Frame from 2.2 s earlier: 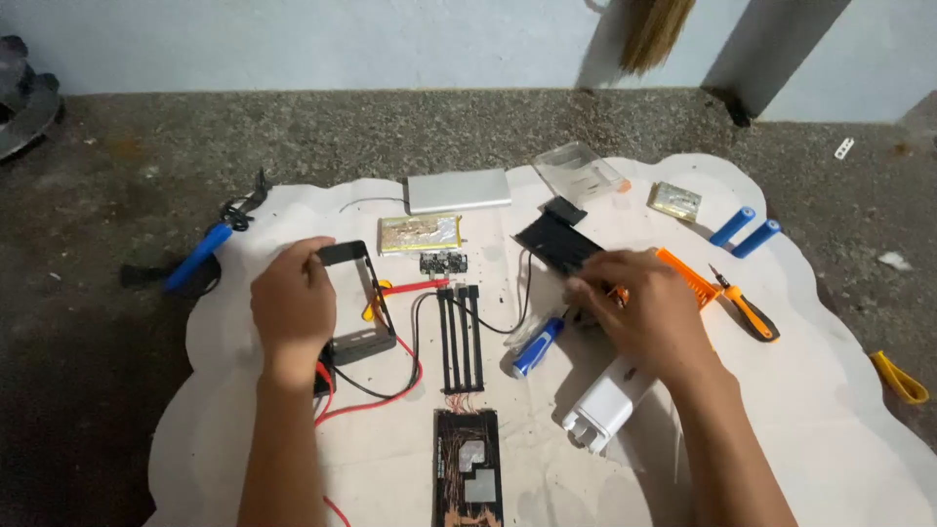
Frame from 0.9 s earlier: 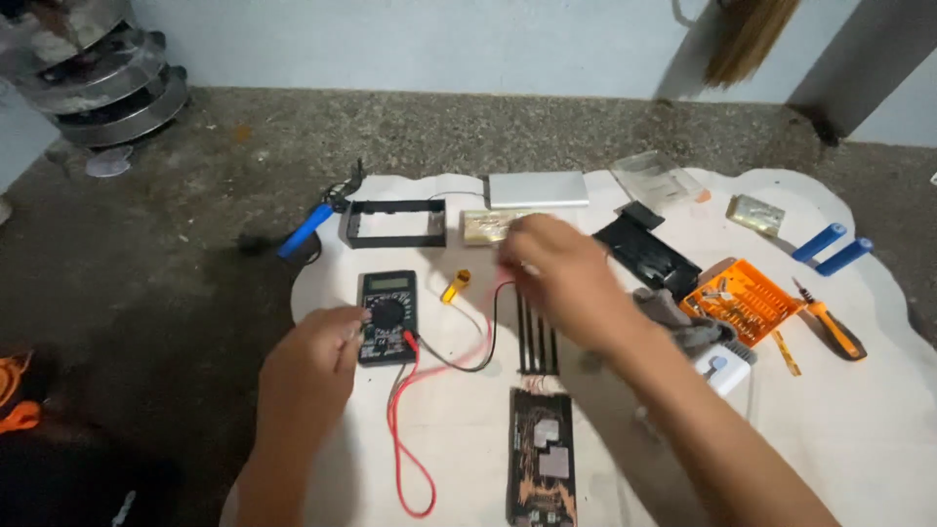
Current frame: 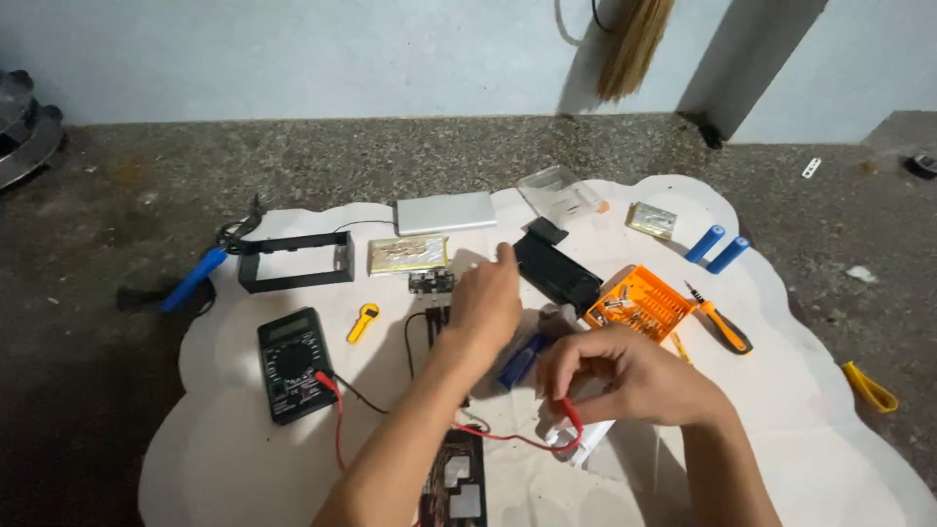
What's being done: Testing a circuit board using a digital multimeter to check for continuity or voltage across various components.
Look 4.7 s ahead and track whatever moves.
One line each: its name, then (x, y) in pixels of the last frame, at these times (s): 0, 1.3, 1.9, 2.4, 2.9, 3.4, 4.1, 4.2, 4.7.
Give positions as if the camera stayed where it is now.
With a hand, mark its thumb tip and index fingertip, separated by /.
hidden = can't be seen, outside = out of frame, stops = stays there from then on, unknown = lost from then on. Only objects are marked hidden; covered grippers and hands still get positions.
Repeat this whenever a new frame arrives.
red multimeter probe: (568, 408) (597, 288) (607, 276) (535, 361) (520, 349) (631, 304) (496, 392) (495, 398) (483, 406)
black multimeter probe: hidden (449, 258) (452, 244) (381, 286) (361, 312) (352, 309) (364, 306) stops
gray cleaning cloth: (564, 325) (564, 325) (564, 325) (564, 325) (481, 422) (575, 304) (561, 295) stops
left hand: (511, 295)/(500, 255) (423, 265)/(423, 261) (427, 259)/(433, 254) (348, 289)/(398, 265) (358, 282)/(378, 262) (346, 281)/(367, 262) (351, 272)/(370, 264) stops
right hand: (556, 424)/(550, 398) (583, 285)/(604, 278) (601, 282)/(616, 266) (537, 336)/(513, 331) (462, 424)/(463, 358) (587, 325)/(568, 287) (456, 478)/(427, 412) (457, 520)/(438, 399) outside/(405, 400)

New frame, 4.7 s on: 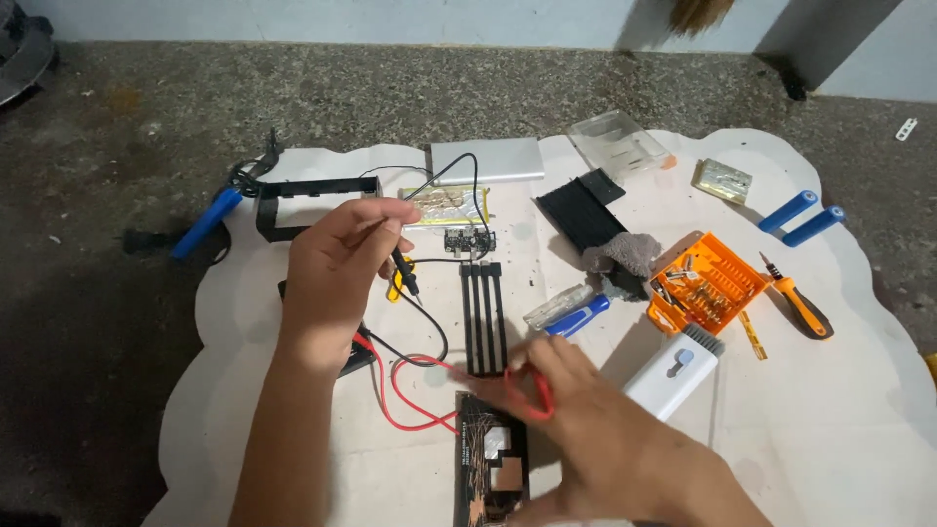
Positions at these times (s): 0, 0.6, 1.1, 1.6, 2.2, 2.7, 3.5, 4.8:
red multimeter probe: (539, 386) (544, 367) (596, 333) (672, 252) (580, 357) (555, 395) (548, 392) (543, 388)
black multimeter probe: (401, 265) (409, 268) (471, 310) (454, 261) (512, 353) (514, 385) (509, 379) (510, 378)
black circuit board with attached cables: (492, 463) (521, 411) (542, 406) stops
left hand: (390, 223)/(411, 217) (399, 229)/(420, 219) (480, 286)/(499, 263) (454, 242)/(416, 219) (526, 346)/(526, 334) (524, 375)/(540, 372) (512, 363)/(530, 361) (523, 376)/(532, 348)
right hand: outside/(450, 375) (496, 472)/(505, 377) (594, 340)/(561, 324) (675, 239)/(676, 223) (567, 374)/(552, 368) (543, 415)/(536, 402) (539, 416)/(529, 400) (533, 401)/(533, 392)

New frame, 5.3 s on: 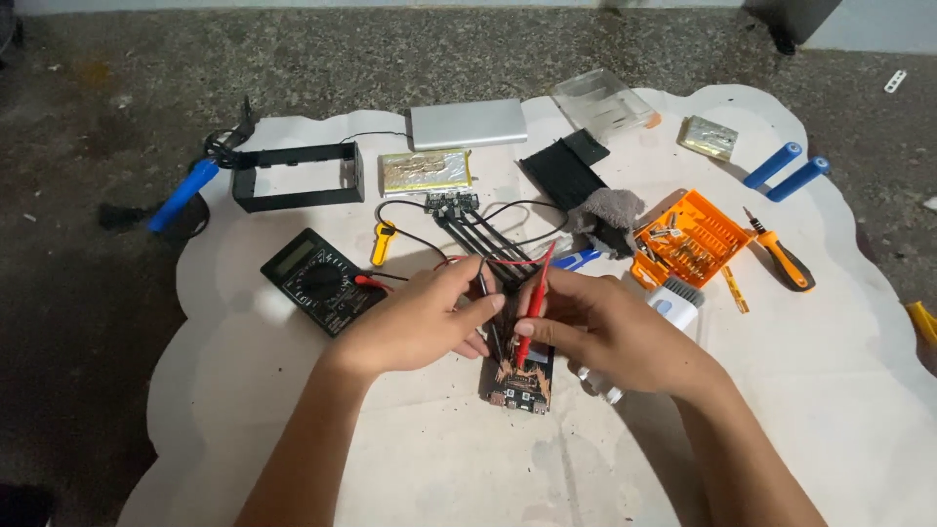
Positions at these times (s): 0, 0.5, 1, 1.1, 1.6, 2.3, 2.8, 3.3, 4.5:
red multimeter probe: (530, 322) (568, 290) (622, 280) (632, 281) (622, 230) (570, 430) (268, 407) hidden (542, 411)
black multimeter probe: (489, 315) (489, 292) (454, 234) (444, 216) (396, 137) outside (299, 230) (426, 275) (482, 355)
black digital multimeter: (322, 283) (322, 283) (322, 283) (322, 283) (322, 283) (322, 283) (230, 308) (160, 322) (160, 322)
black circuit board with attached cables: (523, 353) (523, 354) (518, 352) (520, 330) (460, 150) (76, 84) hidden (452, 280) (488, 347)
left hand: (498, 302)/(497, 302) (509, 303)/(490, 304) (496, 318)/(477, 300) (493, 310)/(478, 289) (426, 138)/(393, 136) outside outside (435, 243)/(425, 230) (478, 296)/(484, 203)
right hand: (516, 332)/(509, 319) (553, 284)/(573, 292) (624, 258)/(604, 272) (639, 248)/(618, 268) (594, 195)/(571, 204) (533, 425)/(567, 455) (240, 424)/(272, 446) outside (532, 410)/(517, 390)

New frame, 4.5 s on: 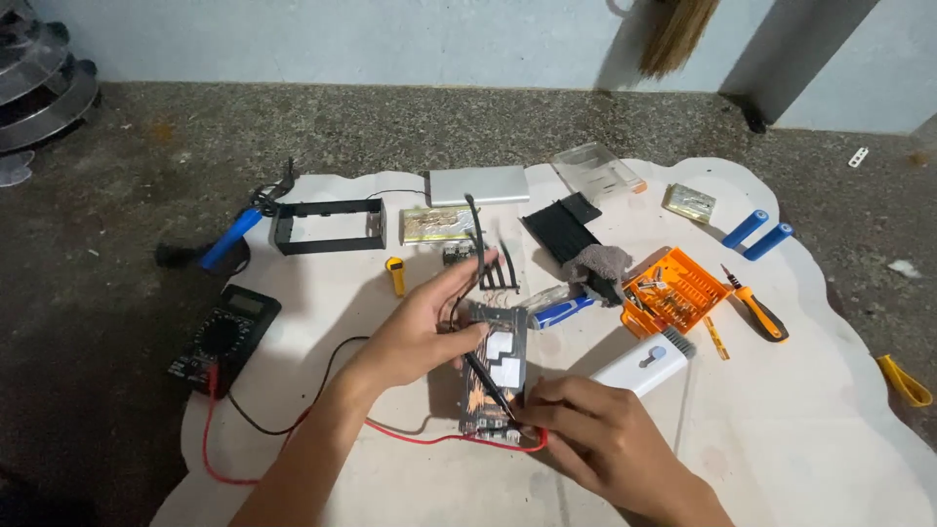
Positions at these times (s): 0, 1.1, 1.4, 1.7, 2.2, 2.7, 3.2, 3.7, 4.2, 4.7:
red multimeter probe: (540, 435) (523, 410) hidden hidden hidden (462, 339) (434, 281) (473, 278) (511, 240) (540, 314)
black multimeter probe: (488, 384) (421, 293) (473, 220) (401, 133) (299, 224) (178, 332) (202, 251) (299, 271) (318, 271) (375, 266)
black circuit board with attached cables: (493, 372) (456, 355) (450, 354) (450, 365) (450, 370) (459, 370) (461, 367) (481, 390) (488, 336) (488, 335)
left hand: (486, 330)/(493, 251) (384, 258)/(399, 248) (430, 204)/(449, 190) (390, 124)/(399, 100) outside (112, 277)/(109, 247) (93, 199)/(106, 166) (236, 217)/(245, 199) (261, 217)/(270, 196) (357, 215)/(339, 171)
right hand: (531, 432)/(518, 415) (492, 414)/(484, 368) (448, 401)/(469, 381) (446, 418)/(475, 403) (449, 420)/(473, 406) (473, 343)/(453, 310) (413, 320)/(417, 282) (430, 317)/(441, 319) (469, 255)/(476, 245) (512, 274)/(500, 299)

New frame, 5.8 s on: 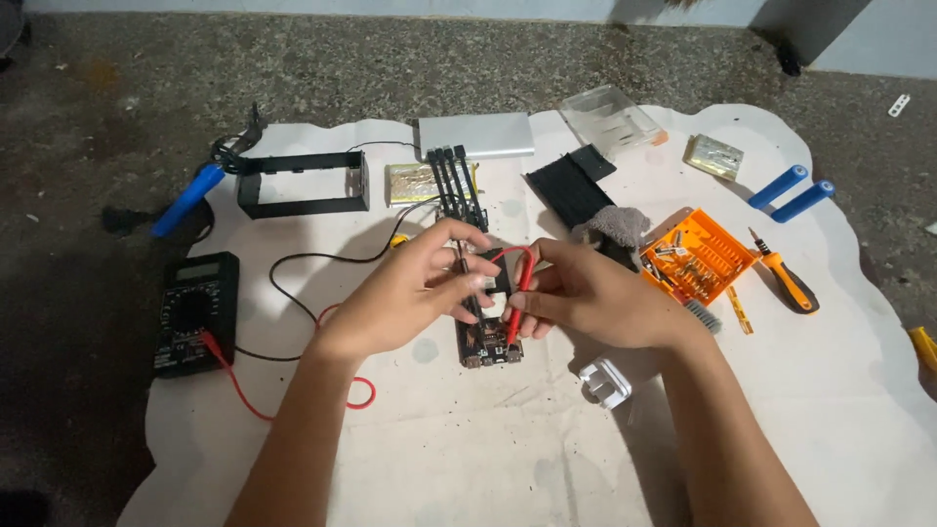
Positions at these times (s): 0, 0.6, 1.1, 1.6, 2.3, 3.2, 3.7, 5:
black multimeter probe: (471, 288) (479, 312) (481, 304) (478, 306) (480, 304) stops
left hand: (476, 281)/(489, 244) (480, 298)/(492, 274) (481, 294)/(494, 273) (478, 291)/(486, 281) (480, 289)/(488, 284) (479, 290)/(487, 287) (480, 288)/(486, 285) (494, 304)/(489, 237)
right hand: (511, 306)/(505, 291) (512, 308)/(507, 283) (510, 303)/(511, 285) (509, 306)/(512, 291) (504, 303)/(507, 289) (508, 305)/(511, 291) (506, 305)/(512, 294) (491, 324)/(495, 307)

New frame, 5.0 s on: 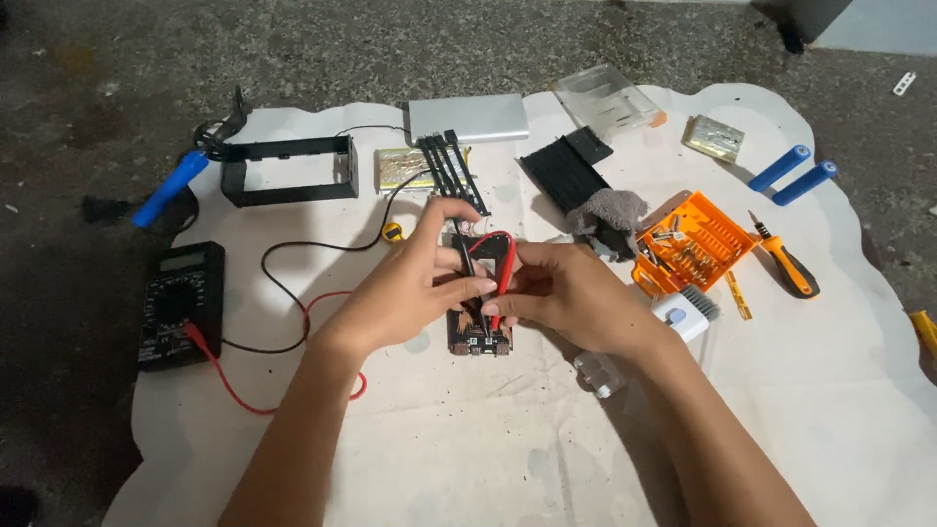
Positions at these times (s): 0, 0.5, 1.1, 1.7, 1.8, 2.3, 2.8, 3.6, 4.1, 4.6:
left hand: (486, 293)/(480, 225) (478, 280)/(493, 234) (473, 278)/(478, 206) (474, 283)/(485, 218) (477, 283)/(485, 215) (481, 291)/(488, 216) (469, 282)/(481, 209) (492, 301)/(494, 278) (492, 311)/(492, 282) (486, 308)/(491, 279)
right hand: (483, 313)/(487, 296) (477, 315)/(483, 300) (479, 308)/(492, 301) (477, 310)/(490, 303) (478, 311)/(491, 302) (481, 310)/(491, 298) (482, 308)/(490, 302) (480, 315)/(486, 306) (491, 319)/(501, 314) (490, 316)/(500, 313)

